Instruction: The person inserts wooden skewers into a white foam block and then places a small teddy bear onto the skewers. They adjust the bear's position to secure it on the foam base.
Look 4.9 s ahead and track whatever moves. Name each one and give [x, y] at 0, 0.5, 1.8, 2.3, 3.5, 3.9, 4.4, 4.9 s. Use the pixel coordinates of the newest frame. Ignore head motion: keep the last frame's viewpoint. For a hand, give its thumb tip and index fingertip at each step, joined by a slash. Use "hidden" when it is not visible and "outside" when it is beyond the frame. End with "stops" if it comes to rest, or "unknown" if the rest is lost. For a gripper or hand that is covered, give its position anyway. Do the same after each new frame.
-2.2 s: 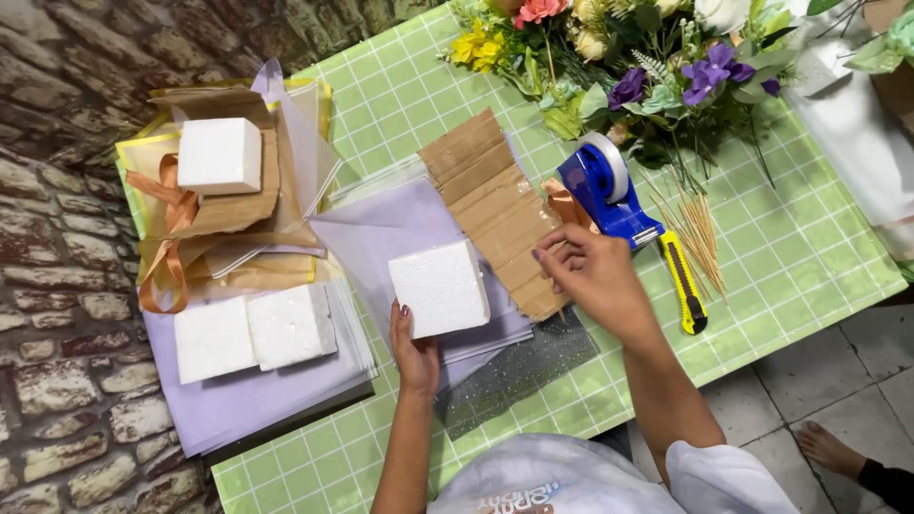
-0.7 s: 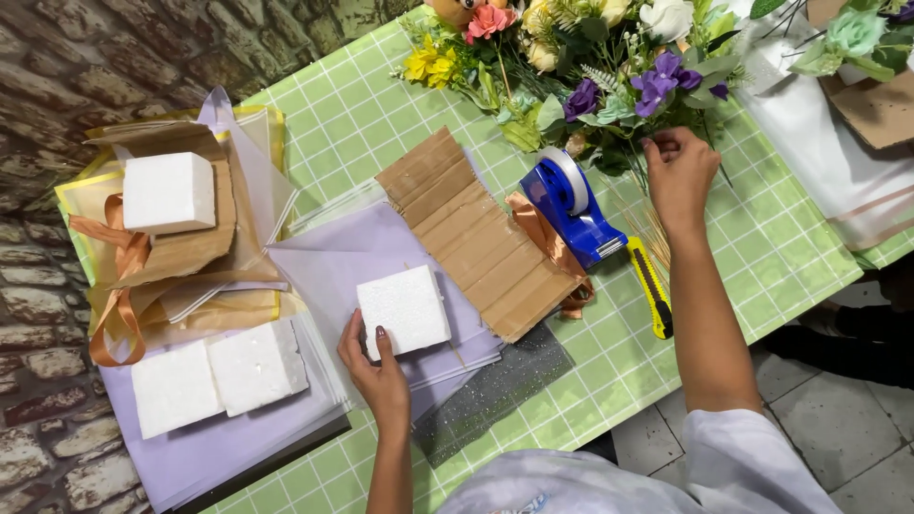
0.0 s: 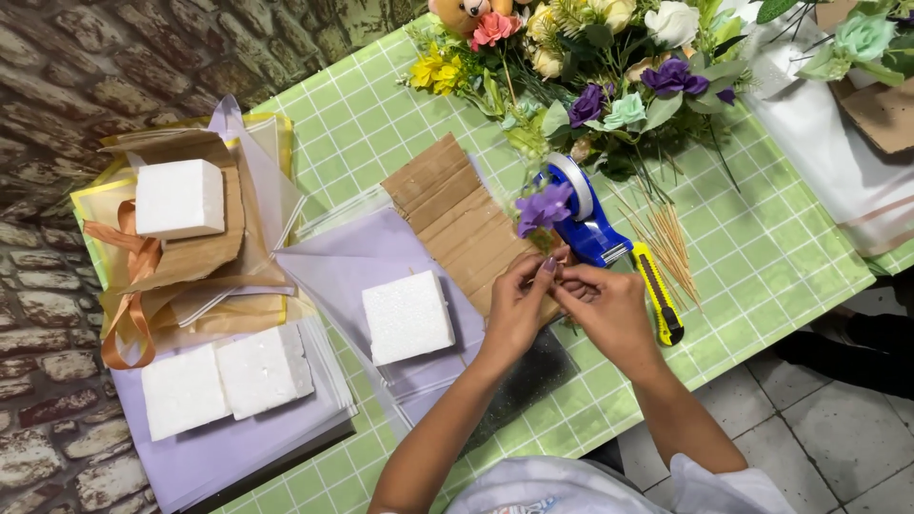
light purple flower sprig: [543, 208] [512, 189] [323, 348] [315, 379] [423, 304] [593, 204] [613, 137] [613, 137]
mint and purple rose bunch: [643, 97] [641, 99] [385, 323] [366, 323] hidden [875, 35] stops
left hand: [553, 256]/[568, 262] [529, 234]/[547, 234] [392, 371]/[401, 368] [373, 373]/[374, 365] [448, 361]/[437, 340] [482, 332]/[491, 321] [541, 321]/[551, 309] [531, 321]/[542, 313]
right hand: [548, 288]/[554, 275] [630, 155]/[645, 140] [394, 385]/[403, 356] [367, 383]/[373, 376] [449, 369]/[445, 362] [581, 275]/[582, 271] [664, 168]/[661, 167] [676, 148]/[672, 141]

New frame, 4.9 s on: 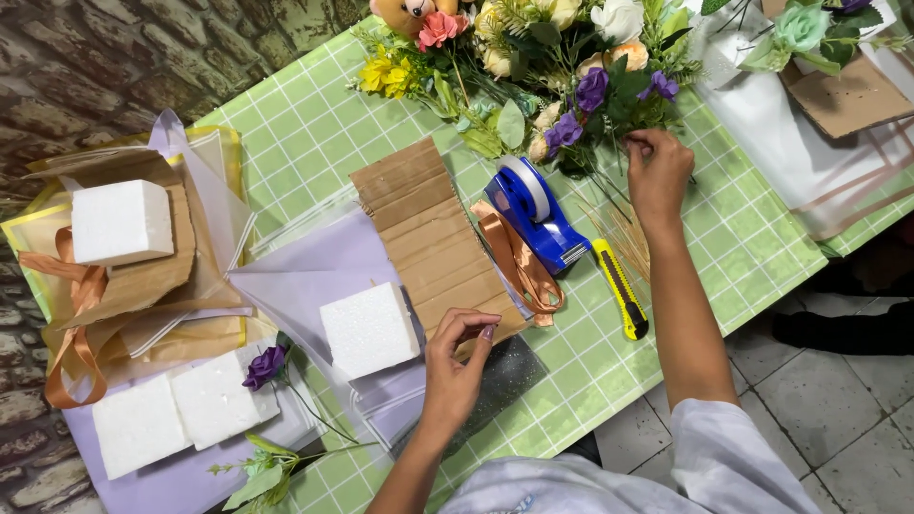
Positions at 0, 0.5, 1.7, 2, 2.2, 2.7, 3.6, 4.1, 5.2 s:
white foam block: [368, 330] [368, 330] [368, 330] [368, 330] [368, 330] [376, 339] [355, 352] [368, 350] [388, 347]
creased cardboard strip: [433, 240] [433, 240] [433, 240] [433, 240] [433, 240] [433, 240] [430, 263] [455, 244] [419, 267]
large purple rose: [591, 90] [670, 78] [256, 443] [251, 455] stops
wooden skewer: hidden hidden hidden hidden hidden [375, 335] [375, 335] [375, 335] [406, 269]
left hand: [488, 328]/[500, 319] [494, 324]/[505, 315] [308, 456]/[247, 452] [391, 417]/[377, 414] [413, 397]/[389, 362] [378, 389]/[329, 369] [332, 374]/[318, 363] [342, 374]/[336, 361] [391, 381]/[340, 364]
right hand: [630, 142]/[626, 135] [622, 171]/[628, 165] [409, 363]/[404, 357] [413, 328]/[408, 284] [403, 332]/[393, 283] [420, 364]/[405, 306] [426, 368]/[409, 327] [443, 348]/[443, 336] [416, 329]/[443, 300]

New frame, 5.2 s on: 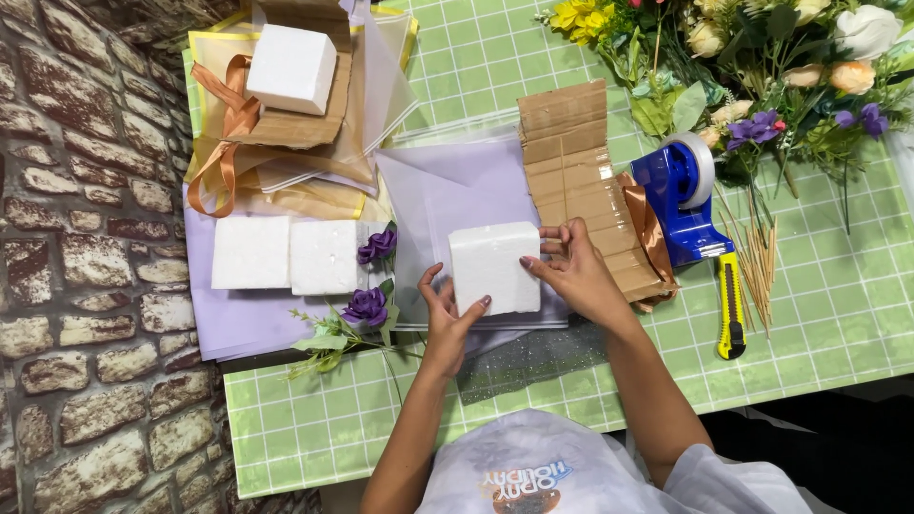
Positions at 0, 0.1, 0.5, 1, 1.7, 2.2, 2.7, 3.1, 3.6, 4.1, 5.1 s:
white foam block: [494, 268] [496, 276] [501, 299] [513, 308] [511, 311] [513, 312] [513, 316] [514, 316] [513, 312] [503, 298] [497, 271]
wooden skewer: [566, 193] [563, 196] [588, 185] [546, 183] [532, 186] [521, 192] [522, 195] [516, 200] [509, 206] [497, 193] [493, 171]
left hand: [487, 299]/[440, 268] [496, 315]/[454, 267] [504, 307]/[480, 270] [518, 319]/[493, 276] [514, 316]/[493, 278] [518, 318]/[496, 281] [518, 318]/[497, 284] [519, 319]/[495, 282] [520, 314]/[499, 280] [515, 293]/[489, 274] [509, 260]/[483, 247]
right hand: [530, 260]/[565, 243] [528, 273]/[564, 246] [588, 210]/[571, 216] [527, 210]/[524, 206] [516, 212]/[515, 210] [508, 218]/[510, 219] [506, 230]/[516, 229] [501, 244]/[510, 247] [503, 235]/[506, 248] [490, 219]/[495, 219] [488, 211]/[490, 212]

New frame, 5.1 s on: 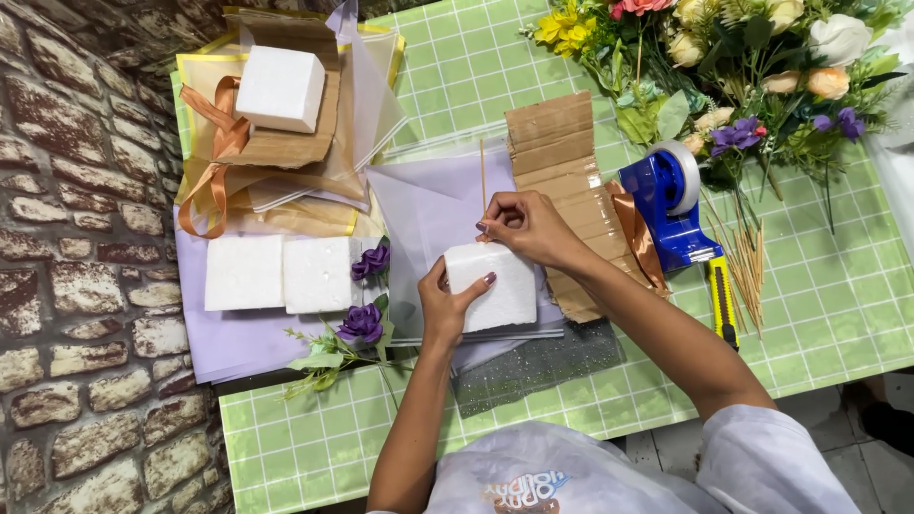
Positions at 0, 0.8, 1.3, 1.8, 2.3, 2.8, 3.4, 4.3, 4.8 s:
white foam block: [491, 286] [491, 289] [487, 292] [495, 289] [495, 292] [499, 284] [478, 292] stops
wooden skewer: [484, 190] [481, 194] [479, 202] [489, 199] [487, 202] [471, 201] [456, 209] stops
left hand: [503, 275]/[476, 263] [503, 280]/[474, 268] [497, 285]/[470, 270] [505, 278]/[480, 264] [505, 284]/[480, 269] [495, 271]/[479, 268] [470, 285]/[442, 272] [466, 285]/[435, 277] [465, 285]/[434, 279]
right hand: [481, 227]/[483, 228] [470, 220]/[480, 227] [468, 236]/[482, 246] [482, 220]/[480, 225] [486, 235]/[483, 239] [682, 210]/[683, 209] [731, 273]/[737, 270] [726, 270]/[731, 269] [727, 266]/[730, 262]

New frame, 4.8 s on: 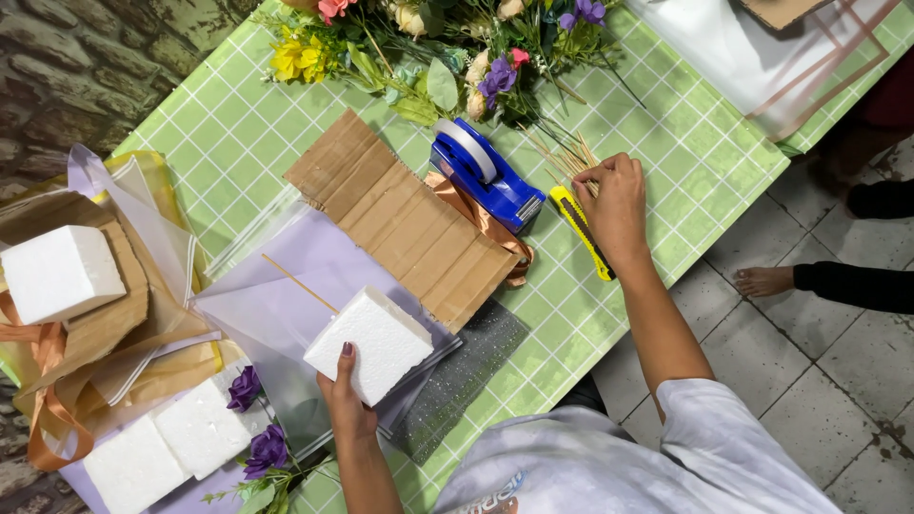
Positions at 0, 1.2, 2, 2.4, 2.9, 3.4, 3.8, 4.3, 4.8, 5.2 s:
white foam block: [368, 344] [370, 345] [373, 345] [372, 345] [374, 343] [363, 364] [359, 382] [384, 372] stops
wooden skewer: [300, 284] [303, 282] [306, 281] [306, 282] [305, 282] [289, 307] [301, 323] [333, 302] stops
wooden skewer: hidden hidden hidden hidden [578, 179] [459, 247] [327, 322] [339, 324] [354, 317] [355, 321]
wooden skewer: hidden hidden hidden hidden [573, 174] [345, 280] [243, 353] stops
left hand: [349, 349]/[330, 350] [352, 347]/[329, 352] [353, 347]/[334, 346] [353, 347]/[334, 347] [356, 347]/[333, 348] [348, 369]/[334, 364] [357, 388]/[314, 379] [381, 376]/[336, 358] [389, 372]/[344, 354] [384, 370]/[345, 355]
right hand: [579, 185]/[579, 180] [604, 211]/[620, 217] [611, 221]/[612, 225] [615, 222]/[614, 230] [591, 214]/[585, 216] [397, 299]/[401, 276] [307, 303]/[294, 322] [305, 286]/[308, 302] [324, 275]/[323, 291] [322, 277]/[325, 296]

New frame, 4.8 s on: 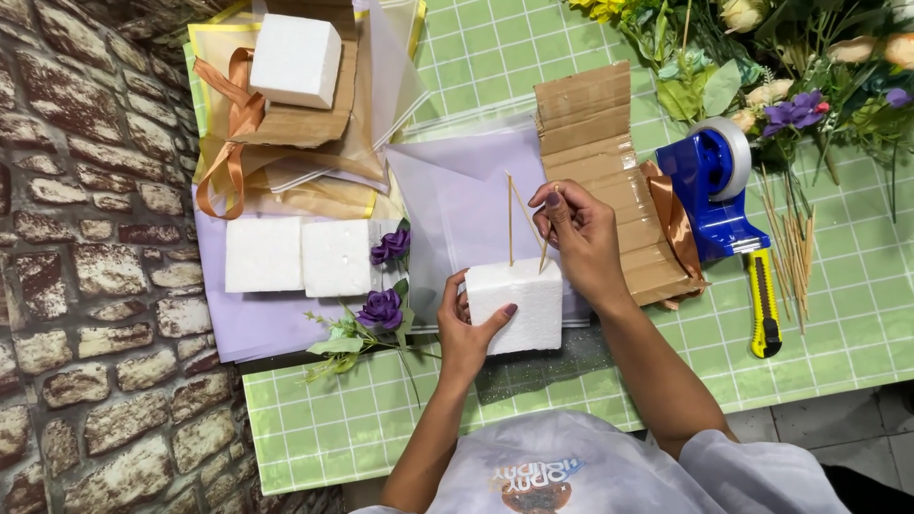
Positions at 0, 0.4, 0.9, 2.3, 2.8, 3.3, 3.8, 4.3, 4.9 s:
wooden skewer: [510, 220] [508, 218] [510, 224] [510, 219] [514, 209] [516, 209] [504, 209] [516, 213] [512, 188]
wooden skewer: [546, 243] [543, 246] [541, 263] [541, 245] [544, 223] [543, 223] [531, 223] [545, 223] hidden
wooden skewer: [526, 214] [526, 214] [526, 214] [571, 177] [495, 219] [500, 222] [511, 224] [493, 227] [494, 228]
right hand: [550, 190]/[531, 204] [545, 192]/[528, 210] [528, 220]/[515, 239] [545, 229]/[548, 205] [501, 257]/[501, 252] [502, 257]/[504, 251] [498, 270]/[499, 266] [505, 276]/[505, 276] [494, 231]/[494, 233]

